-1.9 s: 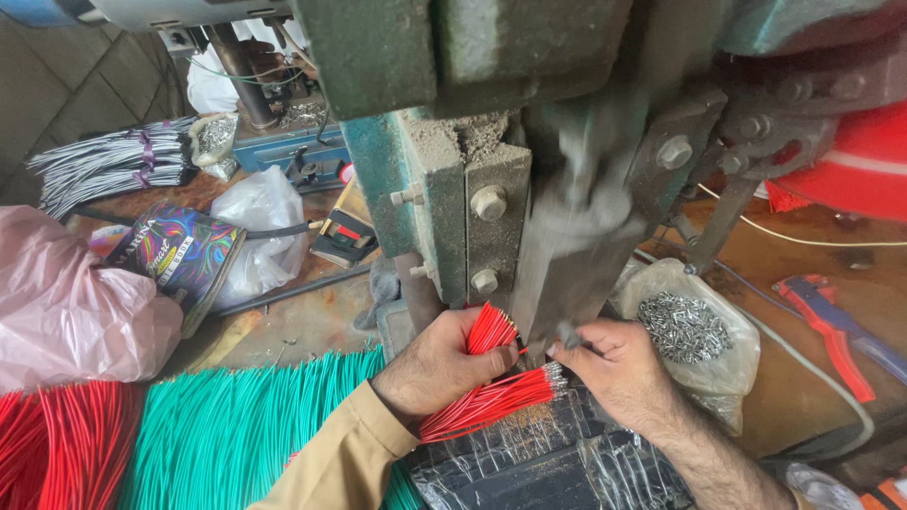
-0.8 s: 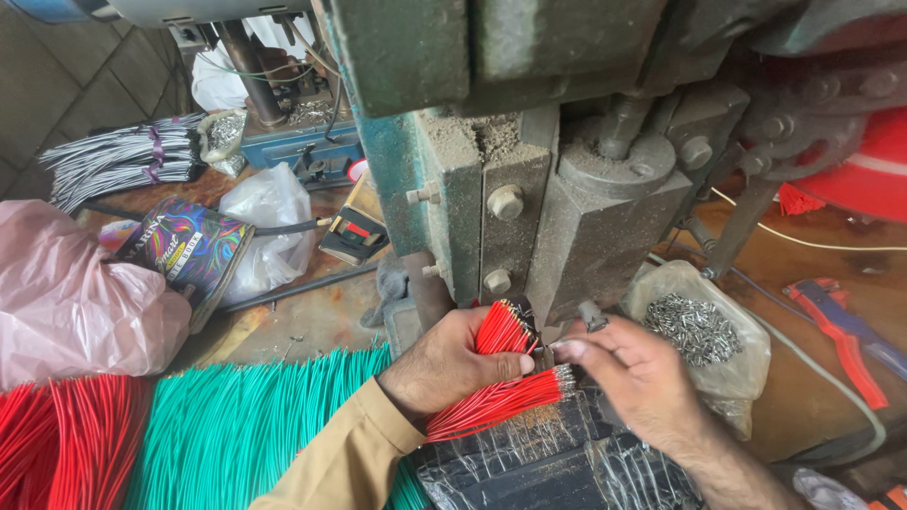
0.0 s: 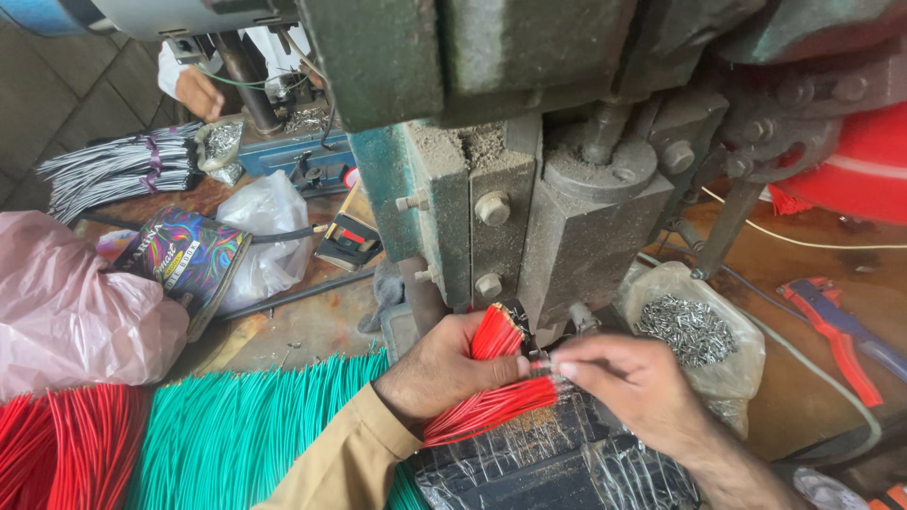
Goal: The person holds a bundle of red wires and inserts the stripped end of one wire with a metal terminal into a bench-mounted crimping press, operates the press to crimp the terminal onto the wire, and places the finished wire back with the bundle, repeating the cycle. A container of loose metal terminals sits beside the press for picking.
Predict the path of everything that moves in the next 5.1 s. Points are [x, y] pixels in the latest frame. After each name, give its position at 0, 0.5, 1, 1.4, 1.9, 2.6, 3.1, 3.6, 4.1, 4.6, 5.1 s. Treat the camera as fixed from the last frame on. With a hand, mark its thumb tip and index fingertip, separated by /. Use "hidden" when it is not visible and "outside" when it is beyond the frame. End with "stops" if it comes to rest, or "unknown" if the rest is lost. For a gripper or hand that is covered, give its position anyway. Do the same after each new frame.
small metal terminal: hidden [613, 412] [548, 347] [541, 350] hidden hidden hidden hidden hidden hidden hidden
small metal terminal: hidden hidden hidden hidden hidden [609, 370] [541, 348] [545, 348] hidden hidden hidden
small metal terminal: hidden hidden hidden hidden hidden hidden hidden hidden [631, 424] [597, 354] [540, 348]
right hand: [572, 374]/[557, 361] [618, 418]/[627, 409] [567, 348]/[561, 337] [559, 354]/[553, 349] [599, 383]/[583, 374] [622, 373]/[608, 366] [558, 353]/[549, 351] [562, 358]/[552, 353] [632, 433]/[632, 420] [611, 361]/[597, 347] [554, 352]/[550, 351]

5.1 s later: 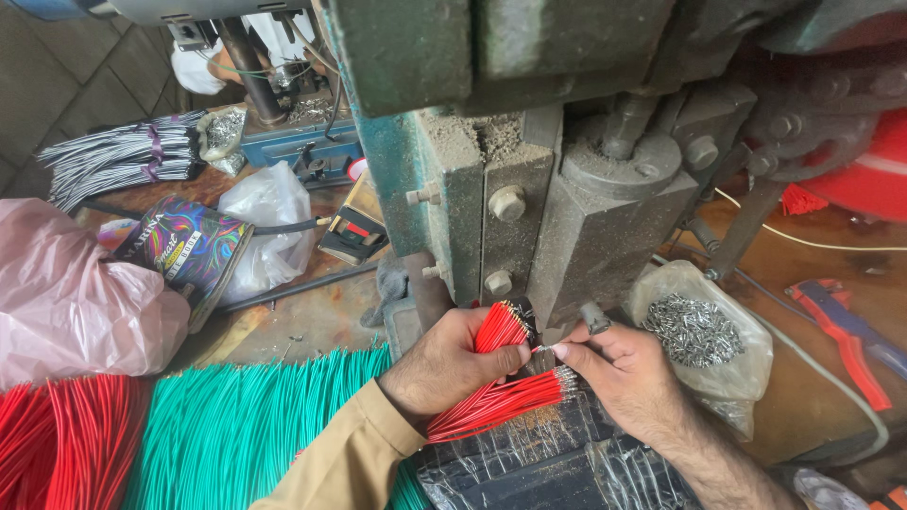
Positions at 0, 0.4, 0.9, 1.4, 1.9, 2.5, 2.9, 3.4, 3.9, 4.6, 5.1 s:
small metal terminal: hidden hidden hidden [622, 418] [615, 415] [632, 391] [577, 353] [546, 347] [551, 357] hidden hidden
right hand: [562, 351]/[558, 351] [565, 351]/[567, 356] [600, 380]/[590, 367] [634, 431]/[633, 416] [634, 418]/[630, 406] [644, 393]/[638, 383] [601, 360]/[588, 347] [564, 351]/[560, 353] [575, 369]/[564, 357] [617, 426]/[620, 413] [625, 427]/[621, 410]

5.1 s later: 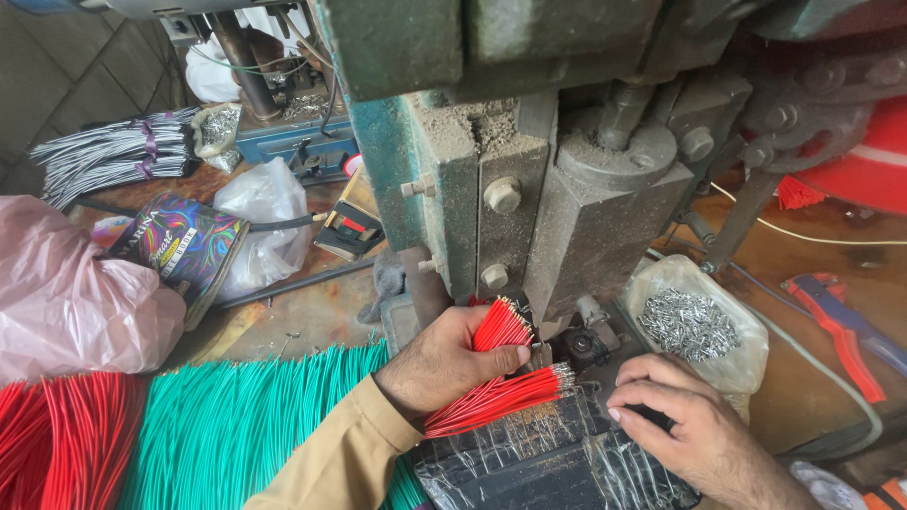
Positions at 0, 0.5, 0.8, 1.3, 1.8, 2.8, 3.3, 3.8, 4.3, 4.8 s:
small metal terminal: hidden [628, 384] [621, 381] [549, 340] [543, 342] hidden hidden hidden hidden hidden
pinch of metal terminals: hidden hidden hidden hidden hidden hidden hidden hidden [676, 320] [645, 400]
right hand: [621, 420]/[617, 403] [635, 391]/[637, 373] [635, 389]/[630, 376] [567, 346]/[562, 339] [560, 346]/[555, 342] unknown

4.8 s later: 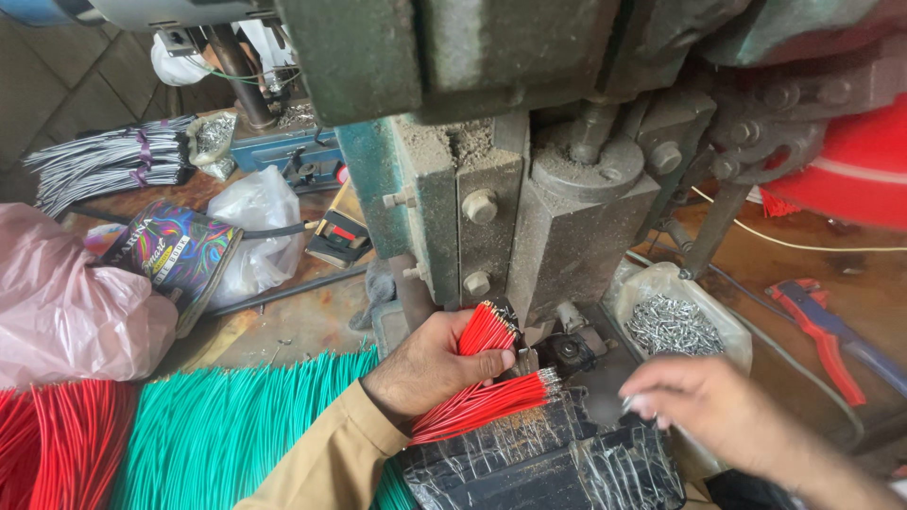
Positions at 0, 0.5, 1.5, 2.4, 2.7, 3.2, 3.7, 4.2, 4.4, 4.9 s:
pinch of metal terminals: [628, 404] [598, 414] stops
right hand: [641, 400]/[631, 392] [633, 402]/[617, 388] [552, 357]/[544, 345] [549, 360]/[541, 349] [597, 400]/[585, 381] [595, 408]/[597, 398] [616, 391]/[608, 384] [609, 399]/[601, 379] [603, 401]/[601, 382] [602, 401]/[598, 388]

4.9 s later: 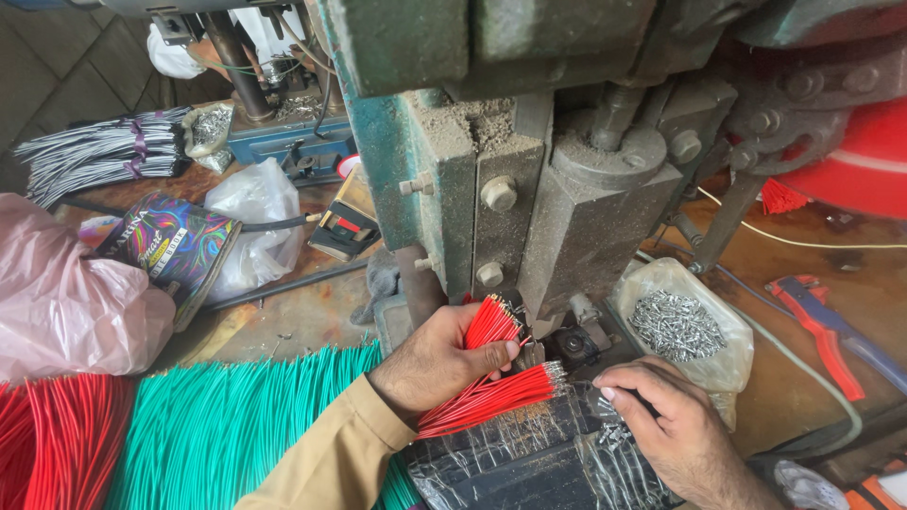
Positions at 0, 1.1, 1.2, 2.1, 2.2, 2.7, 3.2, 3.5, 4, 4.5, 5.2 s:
small metal terminal: [597, 387] [534, 342] [535, 341] hidden hidden hidden hidden hidden hidden hidden hidden
small metal terminal: hidden hidden hidden hidden hidden [587, 347] [536, 340] [538, 340] hidden hidden hidden
right hand: [612, 394]/[608, 381] [553, 344]/[543, 340] [552, 344]/[544, 342] [638, 405]/[619, 379] [629, 409]/[616, 387] [600, 357]/[591, 345] [554, 346]/[548, 345] [560, 351]/[552, 343] [622, 398]/[619, 389] [560, 345]/[553, 338] [559, 352]/[550, 344]

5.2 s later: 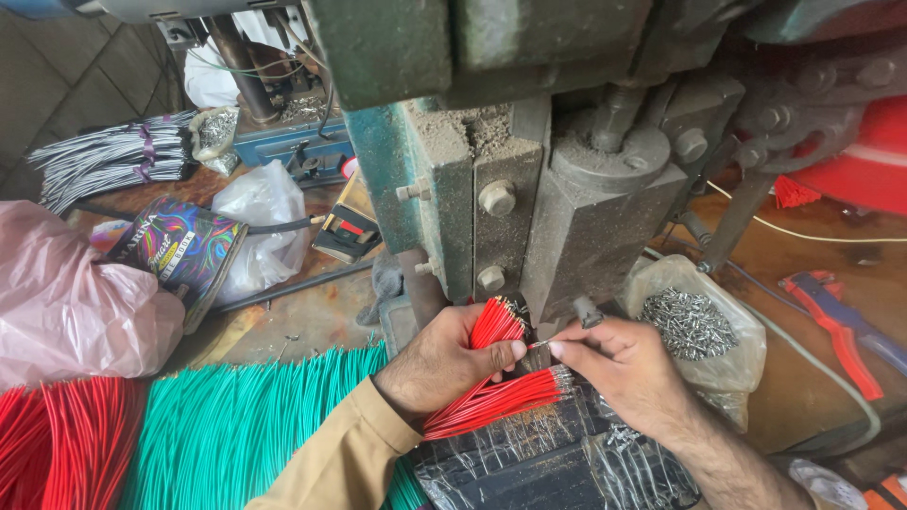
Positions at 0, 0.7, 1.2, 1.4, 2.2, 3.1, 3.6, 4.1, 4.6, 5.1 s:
small metal terminal: hidden hidden hidden [609, 379] [545, 342] hidden hidden [551, 355] hidden hidden
right hand: [564, 354]/[555, 346] [611, 394]/[613, 378] [629, 383]/[622, 361] [621, 386]/[616, 370] [560, 343]/[556, 343] [565, 344]/[564, 335] [562, 343]/[561, 333] [568, 366]/[563, 354] [615, 384]/[612, 376] [564, 343]/[559, 340]

